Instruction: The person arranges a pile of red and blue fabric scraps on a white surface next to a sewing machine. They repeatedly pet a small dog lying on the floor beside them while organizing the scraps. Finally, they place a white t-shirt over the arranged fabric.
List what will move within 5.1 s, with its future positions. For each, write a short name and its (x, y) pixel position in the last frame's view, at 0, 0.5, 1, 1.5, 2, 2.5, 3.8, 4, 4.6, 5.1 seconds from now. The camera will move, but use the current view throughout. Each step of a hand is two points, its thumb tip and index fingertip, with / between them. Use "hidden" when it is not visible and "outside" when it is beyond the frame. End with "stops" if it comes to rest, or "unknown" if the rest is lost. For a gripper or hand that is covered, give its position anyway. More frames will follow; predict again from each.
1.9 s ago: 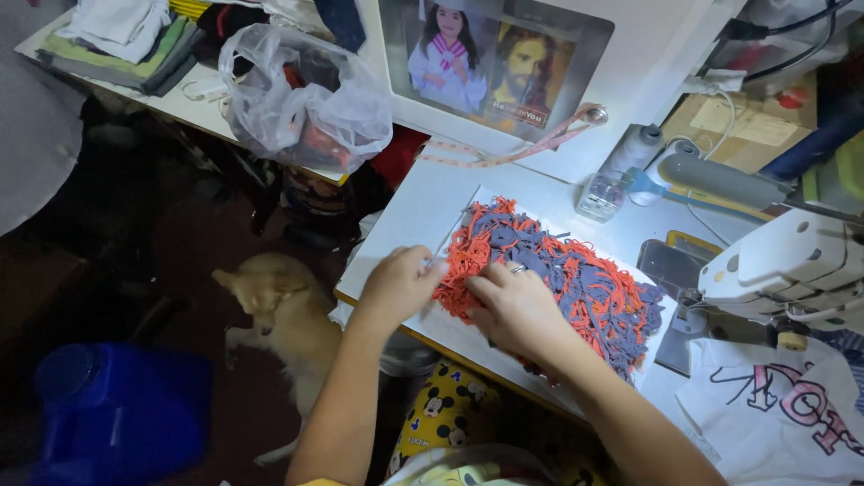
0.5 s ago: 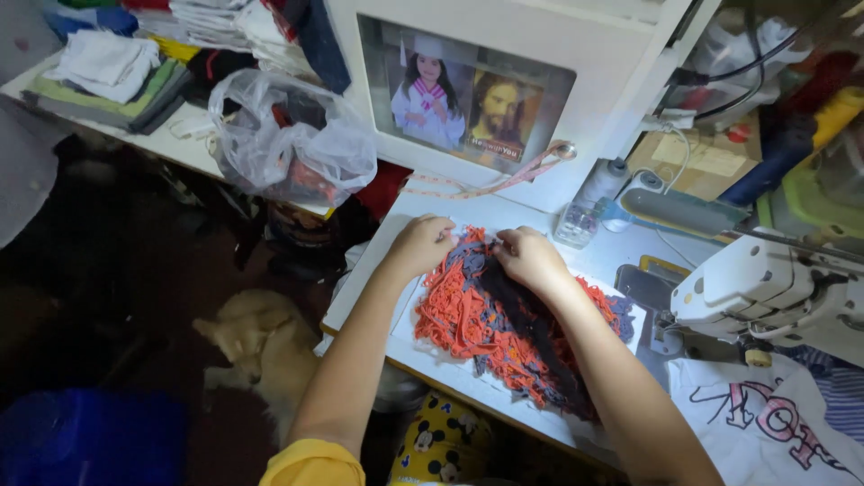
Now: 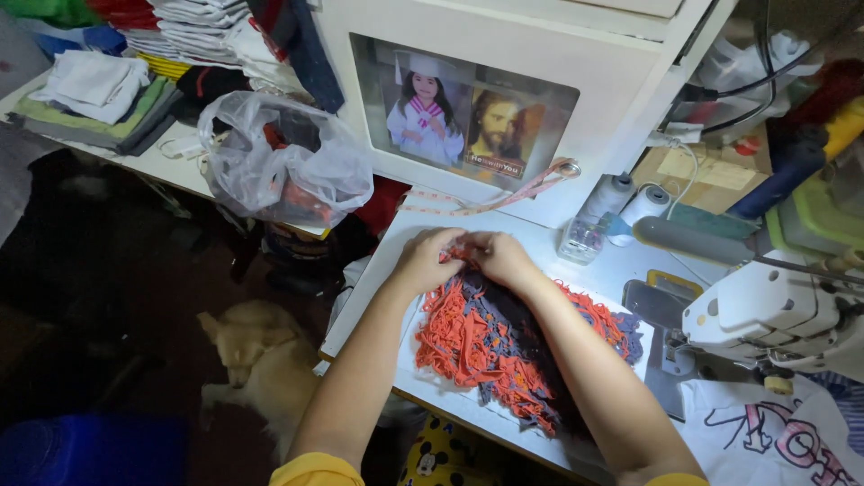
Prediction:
pile of red and blue fabric scraps: (524, 335) (519, 352) (510, 343) (510, 341) (511, 346) (518, 342) (514, 338) stops
left hand: (460, 264)/(463, 230) (468, 270)/(475, 262) (475, 278)/(477, 261) (466, 273)/(471, 264) (466, 275)/(472, 264) (551, 328)/(540, 303) (544, 335)/(581, 314) (541, 334)/(592, 308) (542, 338)/(585, 317) (542, 338)/(583, 317)
right hand: (468, 251)/(456, 241) (503, 288)/(500, 280) (530, 278)/(533, 273) (507, 295)/(506, 280) (541, 302)/(540, 293) (591, 322)/(590, 298) (614, 305)/(601, 278) (612, 319)/(594, 279) (616, 341)/(615, 329) (607, 324)/(608, 310)

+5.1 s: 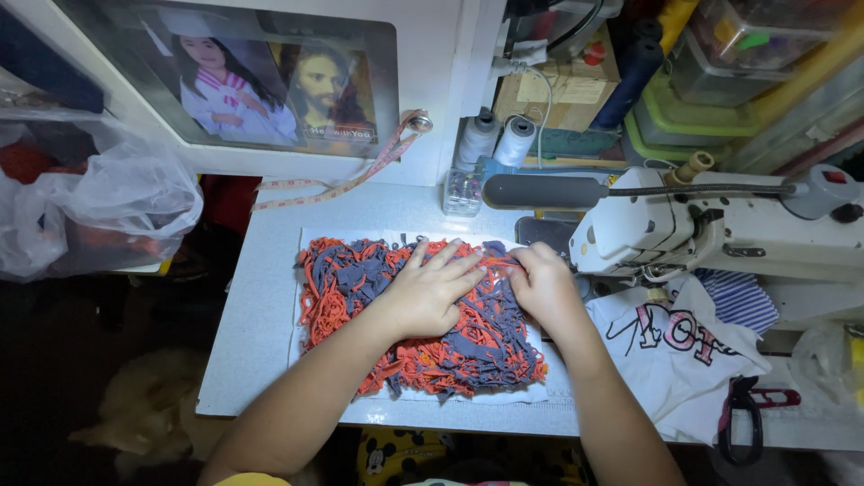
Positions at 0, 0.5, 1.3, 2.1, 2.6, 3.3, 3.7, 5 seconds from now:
pile of red and blue fabric scraps: (419, 317) (419, 315) (418, 315) (398, 304) stops
left hand: (448, 306)/(484, 271) (453, 300)/(485, 264) (308, 283)/(299, 280) (376, 285)/(363, 268) (469, 281)/(466, 266) (469, 245)/(473, 235) (467, 243)/(469, 245) (487, 332)/(476, 289)
right hand: (509, 269)/(507, 254) (508, 269)/(507, 260) (506, 262)/(494, 246) (488, 239)/(484, 235) (478, 244)/(468, 243) (492, 258)/(481, 249) (500, 244)/(489, 230) (522, 311)/(509, 294)

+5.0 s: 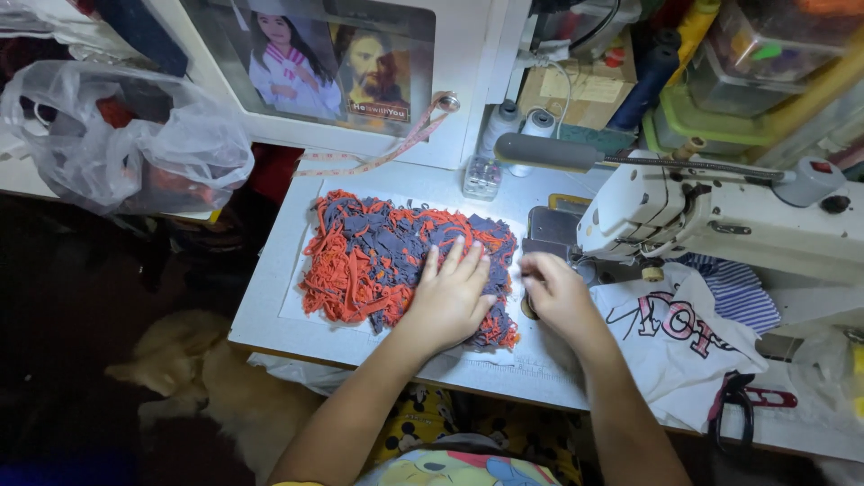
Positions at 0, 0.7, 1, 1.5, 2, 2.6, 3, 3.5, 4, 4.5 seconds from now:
left hand: (492, 299)/(486, 260) (476, 346)/(486, 334) (468, 336)/(469, 318) (459, 336)/(453, 332) (467, 337)/(457, 332) (372, 331)/(362, 304) (362, 334)/(350, 309) (312, 316)/(297, 304) (328, 266)/(318, 258) (320, 246)/(309, 245)
right hand: (527, 285)/(516, 268) (509, 312)/(501, 307) (486, 318)/(502, 314) (496, 301)/(507, 305) (487, 327)/(484, 312) (440, 327)/(445, 316) (412, 324)/(416, 315) (348, 320)/(348, 301) (351, 296)/(343, 271) (353, 297)/(345, 270)

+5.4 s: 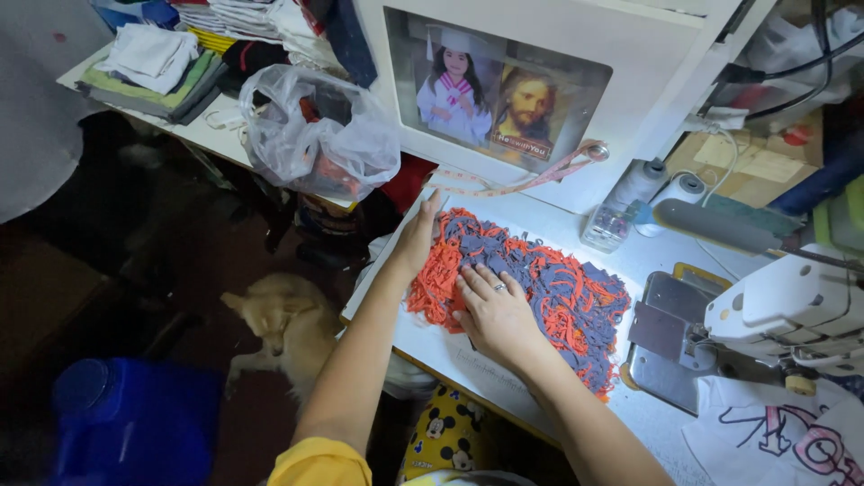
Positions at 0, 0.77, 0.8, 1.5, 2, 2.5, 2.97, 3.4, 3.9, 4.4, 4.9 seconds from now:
pile of red and blue fabric scraps: (517, 294) (517, 296) (518, 295) (515, 296) (513, 310) stops
left hand: (428, 195)/(438, 189) (435, 202)/(442, 200) (434, 206)/(441, 205) (438, 207)/(439, 197) (442, 213)/(439, 197) (441, 206)/(440, 197) (448, 209)/(439, 194) (446, 208)/(440, 192) (465, 224)/(468, 218) (471, 234)/(475, 227) (474, 230)/(476, 216)
right hand: (453, 314)/(459, 278) (456, 317)/(458, 280) (457, 316)/(458, 279) (469, 257)/(463, 235) (456, 240)/(455, 227) (462, 219)/(448, 215) (460, 219)/(449, 214) (462, 220)/(449, 215) (493, 225)/(481, 217) (511, 255)/(511, 246) (495, 234)/(500, 231)

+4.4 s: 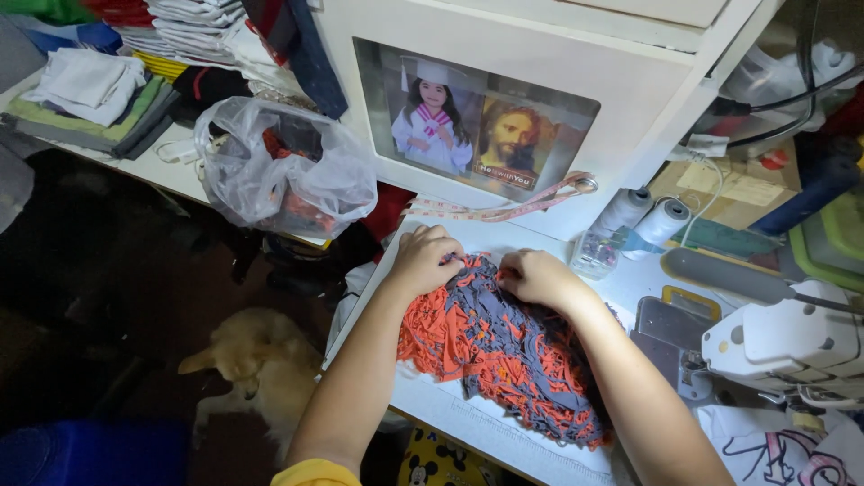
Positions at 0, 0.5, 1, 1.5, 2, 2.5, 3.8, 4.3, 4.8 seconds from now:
pile of red and blue fabric scraps: (504, 347) (506, 344) (503, 347) (502, 345) (502, 348) (504, 346) (517, 333) (519, 341) (509, 343)
left hand: (458, 265)/(461, 257) (461, 261)/(462, 247) (467, 275)/(473, 265) (456, 266)/(457, 260) (467, 276)/(473, 260) (466, 276)/(482, 254) (435, 382)/(438, 338) (436, 374)/(443, 341) (507, 404)/(500, 396)
right hand: (500, 284)/(499, 273) (482, 263)/(487, 259) (503, 264)/(494, 248) (482, 262)/(489, 259) (521, 267)/(517, 261) (507, 265)/(505, 261) (472, 398)/(479, 366) (527, 372)/(520, 361) (539, 328)/(531, 313)

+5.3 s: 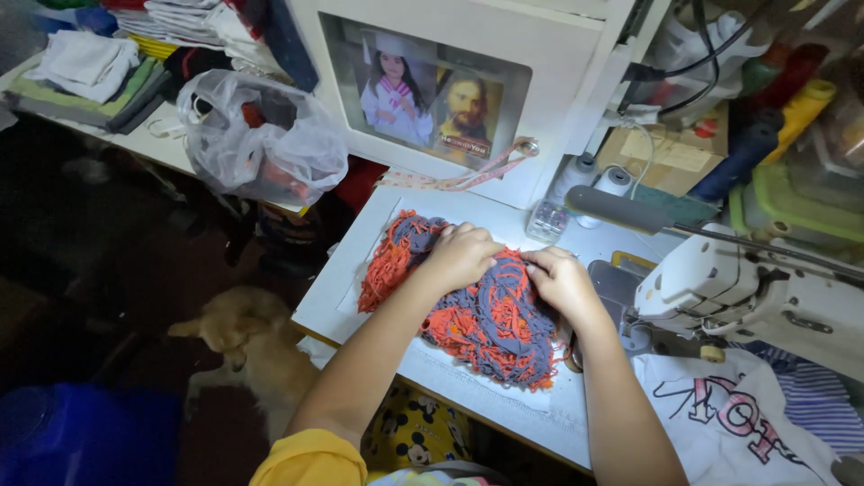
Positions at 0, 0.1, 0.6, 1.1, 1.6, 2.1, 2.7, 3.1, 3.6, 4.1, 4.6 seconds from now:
left hand: (495, 262)/(503, 249) (492, 257)/(496, 249) (486, 251)/(498, 250) (525, 272)/(528, 264) (530, 285)/(533, 270) (563, 323)/(551, 278) (545, 327)/(529, 284) (486, 339)/(472, 302) (372, 302)/(381, 283) (362, 295)/(368, 273) (365, 235)/(376, 218)
right hand: (529, 268)/(521, 257) (541, 260)/(534, 247) (541, 276)/(537, 258) (552, 271)/(544, 266) (570, 276)/(558, 253) (568, 272)/(557, 266) (541, 256)/(532, 246) (484, 292)/(487, 257) (374, 322)/(391, 304) (399, 313)/(401, 299) (394, 318)/(380, 288)

